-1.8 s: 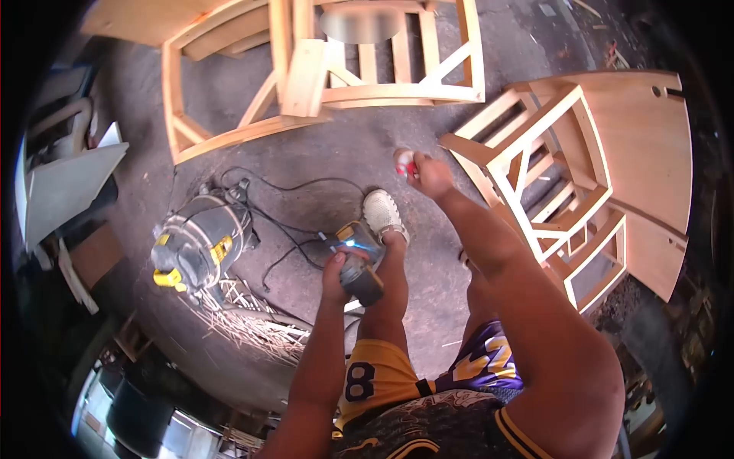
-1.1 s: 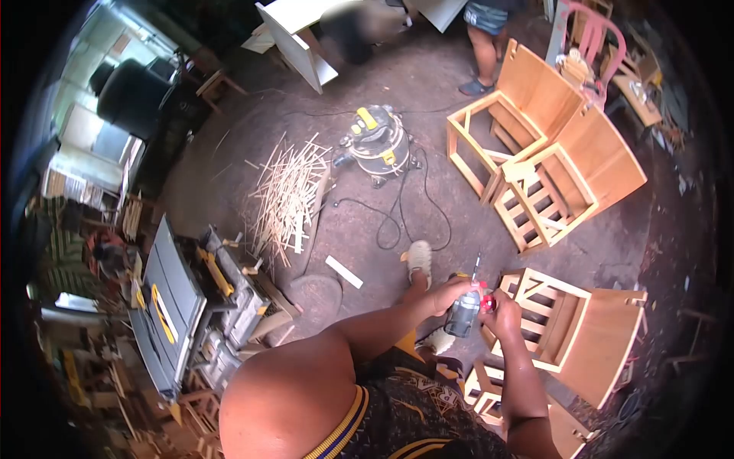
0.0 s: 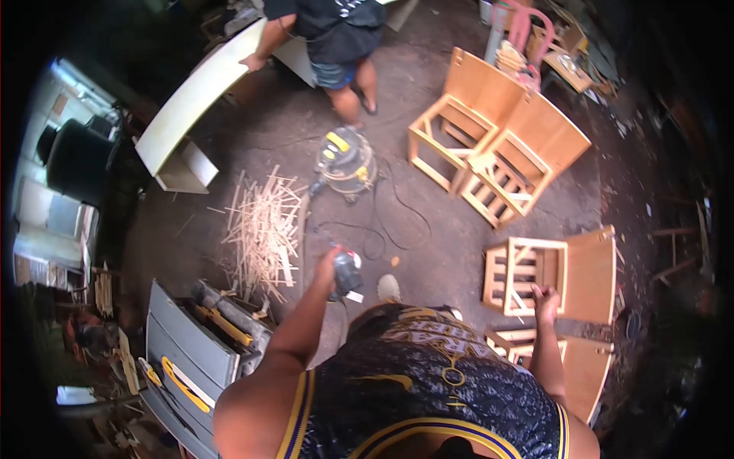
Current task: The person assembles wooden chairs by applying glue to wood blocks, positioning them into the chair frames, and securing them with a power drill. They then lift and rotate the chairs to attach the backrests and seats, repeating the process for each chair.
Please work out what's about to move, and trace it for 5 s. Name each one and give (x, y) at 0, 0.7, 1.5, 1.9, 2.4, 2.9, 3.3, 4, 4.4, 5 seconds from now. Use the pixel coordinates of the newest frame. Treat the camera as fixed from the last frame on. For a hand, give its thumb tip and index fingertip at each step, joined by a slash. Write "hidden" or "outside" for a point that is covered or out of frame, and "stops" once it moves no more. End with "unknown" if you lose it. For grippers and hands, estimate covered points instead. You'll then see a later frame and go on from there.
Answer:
cordless power drill: (346, 273) (461, 208) (461, 209) (450, 204) stops
glue bottle with red cap: (342, 250) (477, 201) (471, 230) (469, 217) (469, 222) (469, 222) (469, 222) (469, 222) (469, 222) hidden
stack of short wood blocks: (482, 163) (482, 163) (482, 163) (482, 163) (482, 163) (486, 163) (492, 173) (524, 244) (521, 247) hidden
left hand: (339, 246)/(346, 253) (466, 178)/(471, 193) (466, 194)/(469, 203) (447, 190)/(452, 197) (445, 190)/(446, 200) (431, 198)/(429, 201) (438, 187)/(434, 188) (526, 236)/(522, 235) (503, 231)/(505, 225) (437, 119)/(430, 112)
right hand: (535, 288)/(537, 295) (488, 235)/(500, 208) (472, 223)/(479, 219) (469, 216)/(473, 212) (473, 213)/(484, 212) (480, 158)/(496, 155) (493, 185)/(504, 179) (522, 234)/(528, 241) (526, 243)/(536, 252) (480, 135)/(487, 144)

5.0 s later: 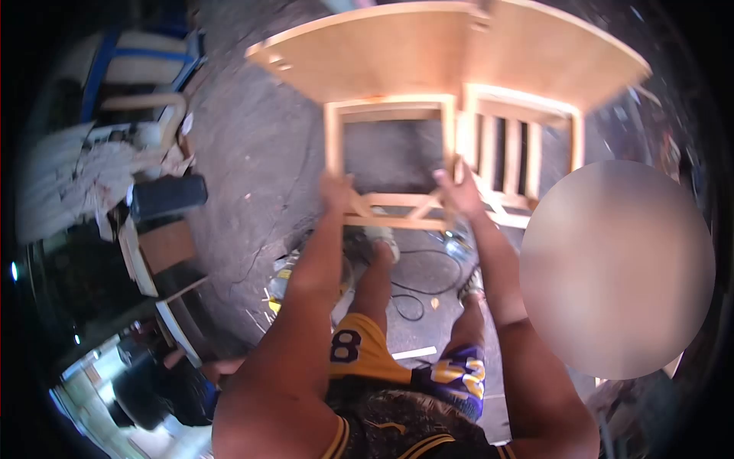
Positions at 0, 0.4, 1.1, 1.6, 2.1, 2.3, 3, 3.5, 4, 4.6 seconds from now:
wooden chair frame without slats: (388, 120) (406, 117) (192, 187) (110, 185) (85, 107) (106, 70) outside outside outside outside
left hand: (351, 176)/(330, 168) (345, 153)/(342, 155) (174, 270)/(177, 272) (118, 256)/(121, 256) (76, 162)/(76, 161) (88, 115)/(88, 116) (137, 8)/(138, 10) outside outside outside
right hand: (439, 172)/(458, 160) (441, 130)/(451, 133) (190, 185)/(201, 165) (100, 144)/(110, 128) (84, 62)/(91, 52) (107, 30)/(114, 22) outside unknown

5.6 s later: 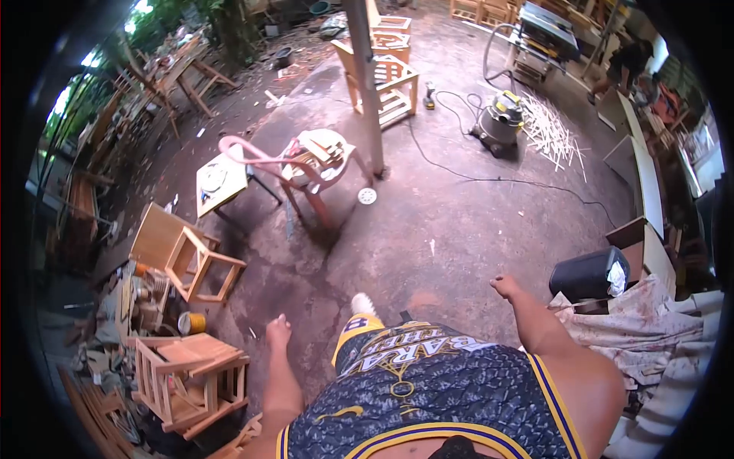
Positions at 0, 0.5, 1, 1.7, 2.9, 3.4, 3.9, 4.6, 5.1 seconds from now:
wooden chair frame with slats: (384, 90) (384, 90) (384, 90) (384, 90) (365, 93) (383, 74) (412, 39) (423, 29) (447, 47)
left hand: (283, 317)/(287, 327) (404, 170)/(396, 176) (442, 114)/(437, 110) (388, 52)/(379, 51) (345, 63)/(339, 65) (378, 42)/(372, 45) (439, 10)/(430, 9) (450, 1)/outside (464, 33)/(454, 36)
right hand: (489, 284)/(495, 280) (543, 277)/(545, 280) (563, 171)/(563, 173) (507, 77)/(511, 81) (369, 68)/(372, 67) (390, 38)/(390, 45) (435, 18)/(440, 23) (451, 19)/(455, 26) (485, 39)/(489, 44)

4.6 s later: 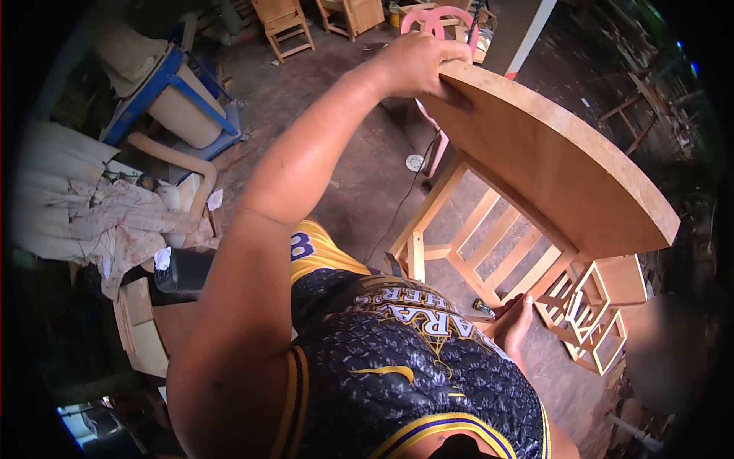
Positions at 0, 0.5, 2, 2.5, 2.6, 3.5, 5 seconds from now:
wooden chair frame with slats: (522, 207) (449, 180) (267, 30) (280, 25) (280, 18) outside (268, 9)
left hand: (464, 104)/(456, 70) (347, 73)/(342, 52) (140, 74)/(144, 73) (214, 35)/(223, 41) (211, 28)/(220, 35) outside (235, 9)/(233, 9)
right hand: (531, 296)/(516, 301) (421, 278)/(411, 289) (249, 20)/(256, 17) (254, 1)/outside (257, 0)/outside outside outside

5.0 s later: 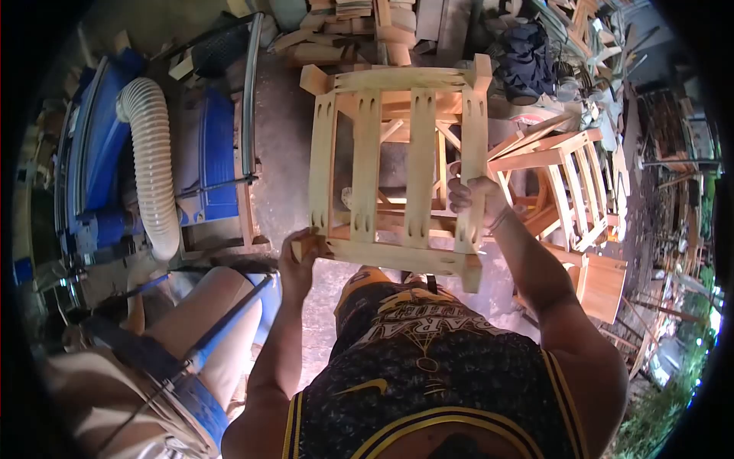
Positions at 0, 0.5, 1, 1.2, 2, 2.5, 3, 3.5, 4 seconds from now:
wooden chair frame with slats: (396, 166) (412, 161) (412, 151) (401, 168) stops
wooden chair frame without slats: (591, 285) (591, 285) (591, 285) (591, 285) (591, 285) (591, 285) (591, 285) (578, 291) (557, 317)
left hand: (317, 250)/(308, 237) (361, 223)/(354, 208) (372, 233)/(368, 216) (385, 250)/(379, 225) (420, 342)/(426, 327) (515, 318)/(515, 308) (556, 288)/(555, 278) (562, 274)/(556, 271) (514, 335)/(507, 329)
right hand: (475, 180)/(457, 173) (465, 147)/(464, 153) (491, 136)/(484, 127) (474, 262)/(504, 236) (411, 427)/(412, 426) (483, 406)/(481, 406) (564, 315)/(558, 319) (569, 306)/(567, 307) (563, 328)/(562, 326)

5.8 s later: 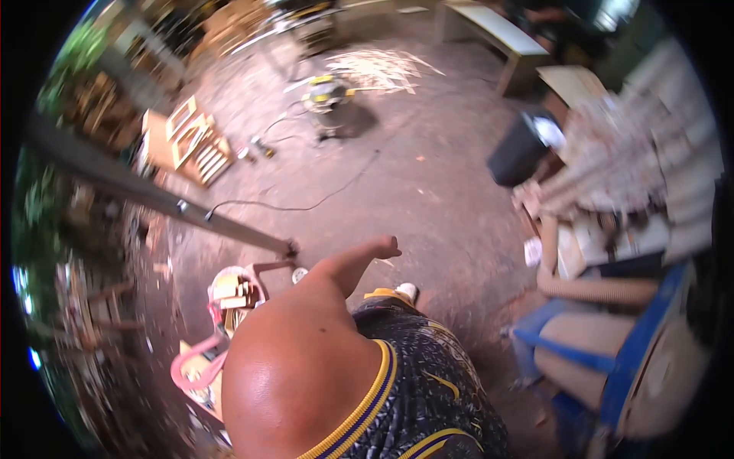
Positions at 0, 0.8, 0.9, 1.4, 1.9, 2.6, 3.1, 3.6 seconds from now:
stack of short wood blocks: hidden (198, 135) (198, 135) (198, 135) (198, 135) (198, 135) (195, 139) (188, 113)
left hand: (400, 255)/(395, 249) (303, 196)/(299, 204) (301, 193)/(298, 202) (228, 124)/(229, 130) (214, 123)/(214, 130) (198, 114)/(194, 125) (197, 135)/(192, 143) (188, 104)/(184, 112)
right hand: (510, 405)/(511, 404) (459, 93)/(461, 96) (406, 59)/(407, 61) (352, 76)/(357, 75) (273, 56)/(277, 56) (210, 72)/(209, 75) (198, 94)/(197, 97) (188, 114)/(190, 116)

